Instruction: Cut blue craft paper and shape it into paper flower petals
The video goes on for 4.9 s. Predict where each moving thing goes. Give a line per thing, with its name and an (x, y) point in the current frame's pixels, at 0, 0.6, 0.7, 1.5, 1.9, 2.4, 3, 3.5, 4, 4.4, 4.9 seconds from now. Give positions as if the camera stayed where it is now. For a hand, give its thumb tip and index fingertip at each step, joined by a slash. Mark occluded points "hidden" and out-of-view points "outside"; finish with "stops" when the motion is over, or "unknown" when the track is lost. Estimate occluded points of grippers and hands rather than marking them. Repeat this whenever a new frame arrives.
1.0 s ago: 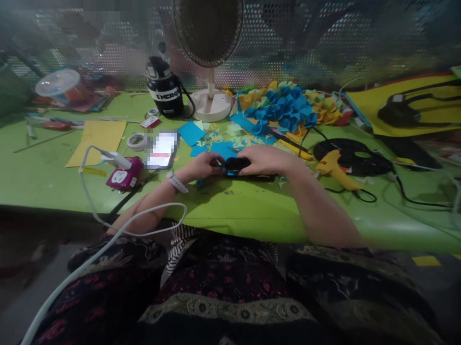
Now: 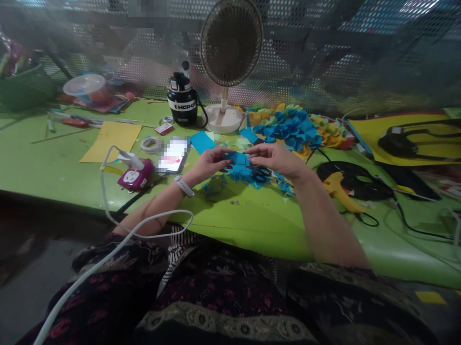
left hand: (232, 162)/(235, 153) (234, 163)/(238, 151) (234, 162)/(237, 149) (236, 167)/(236, 150) (237, 173)/(239, 154) (231, 160)/(235, 148) (231, 160)/(234, 148) (231, 160)/(234, 148) (231, 160)/(234, 148) (231, 161)/(234, 149) (232, 164)/(236, 151)
right hand: (247, 163)/(244, 155) (242, 168)/(238, 163) (238, 169)/(236, 163) (238, 166)/(233, 161) (234, 162)/(235, 163) (241, 151)/(243, 156) (239, 152)/(243, 153) (239, 153)/(242, 154) (240, 154)/(241, 155) (240, 155)/(241, 155) (240, 160)/(239, 146)

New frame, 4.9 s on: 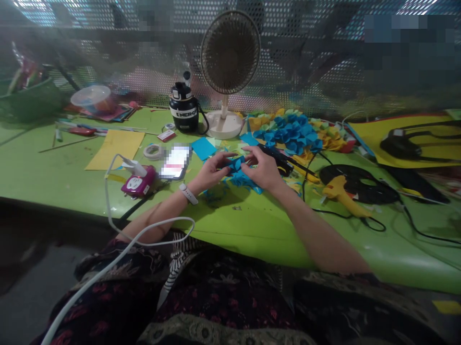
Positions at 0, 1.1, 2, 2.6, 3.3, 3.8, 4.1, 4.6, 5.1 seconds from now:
left hand: (233, 170)/(237, 156) (227, 163)/(231, 158) (231, 162)/(231, 149) (231, 161)/(230, 147) (229, 160)/(225, 148) (229, 158)/(224, 149) (231, 161)/(229, 155) (231, 163)/(233, 152) (227, 154)/(229, 146)
right hand: (241, 165)/(240, 152) (239, 160)/(240, 159) (241, 162)/(236, 157) (240, 162)/(231, 155) (235, 166)/(226, 155) (240, 163)/(237, 147) (239, 163)/(237, 161) (241, 160)/(239, 163) (244, 157)/(244, 159)

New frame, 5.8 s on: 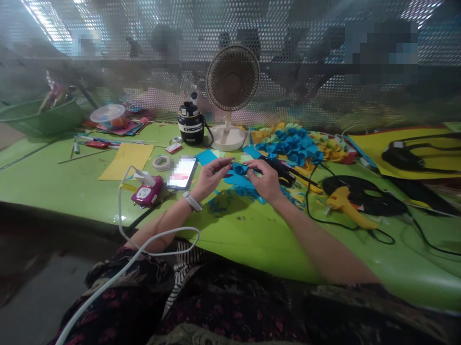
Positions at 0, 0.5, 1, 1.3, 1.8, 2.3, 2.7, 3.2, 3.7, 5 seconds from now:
left hand: (231, 167)/(233, 160) (232, 167)/(233, 160) (232, 168)/(233, 161) (232, 168)/(234, 162) (232, 168)/(234, 162) (232, 176)/(235, 164) (230, 177)/(237, 168) (231, 173)/(234, 169) (232, 174)/(235, 169) (231, 177)/(238, 173)

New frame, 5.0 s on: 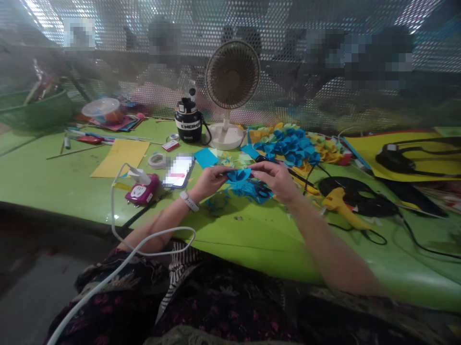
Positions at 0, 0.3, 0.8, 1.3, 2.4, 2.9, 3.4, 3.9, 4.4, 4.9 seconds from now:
left hand: (229, 177)/(236, 172) (228, 176)/(236, 172) (227, 176)/(236, 172) (226, 178)/(237, 174) (228, 179)/(236, 177) (229, 181)/(235, 176) (231, 182)/(231, 184) (231, 181)/(230, 183) (234, 197)/(235, 169) (244, 202)/(237, 168)
right hand: (250, 173)/(248, 171) (251, 173)/(248, 171) (251, 173)/(248, 170) (251, 177)/(245, 174) (247, 180)/(236, 176) (245, 182)/(237, 178) (242, 183)/(236, 181) (238, 181)/(235, 182) (233, 193)/(228, 172) (227, 192)/(233, 166)

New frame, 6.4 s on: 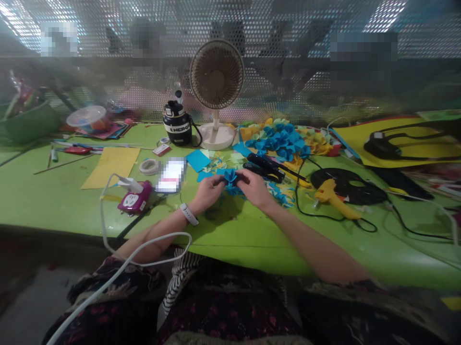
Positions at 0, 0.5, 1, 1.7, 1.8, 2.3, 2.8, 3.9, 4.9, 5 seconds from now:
left hand: (226, 183)/(230, 182) (224, 182)/(228, 183) (225, 180)/(224, 183) (229, 181)/(226, 164) (231, 183)/(228, 167) (233, 183)/(228, 172) (234, 185)/(224, 173) (221, 170)/(220, 175) (223, 175)/(226, 174) (222, 173)/(225, 171)
right hand: (236, 181)/(230, 176) (237, 181)/(233, 179) (236, 179)/(236, 181) (235, 181)/(234, 184) (234, 182)/(234, 185) (232, 184)/(233, 187) (230, 184)/(231, 186) (243, 165)/(245, 167) (240, 171)/(240, 170) (239, 174)/(241, 172)

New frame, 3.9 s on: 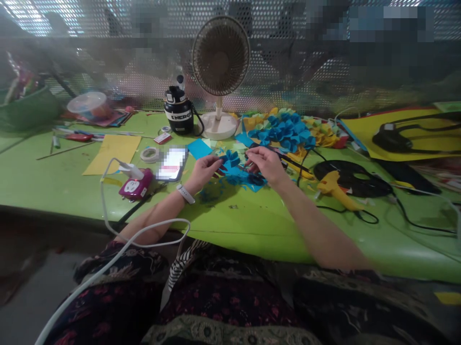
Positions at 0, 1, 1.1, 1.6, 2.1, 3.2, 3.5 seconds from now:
blue paper flower piece: (230, 160) (235, 165) (233, 167) (241, 152) (244, 152) hidden hidden
left hand: (222, 159)/(221, 164) (225, 163)/(228, 162) (224, 162)/(227, 160) (211, 152)/(210, 141) (209, 166)/(208, 161) (206, 168)/(205, 170) (207, 165)/(205, 169)
right hand: (245, 153)/(247, 156) (242, 160)/(242, 159) (240, 162)/(243, 161) (248, 152)/(252, 154) (250, 150)/(255, 152) (249, 154)/(250, 151) (244, 157)/(246, 157)

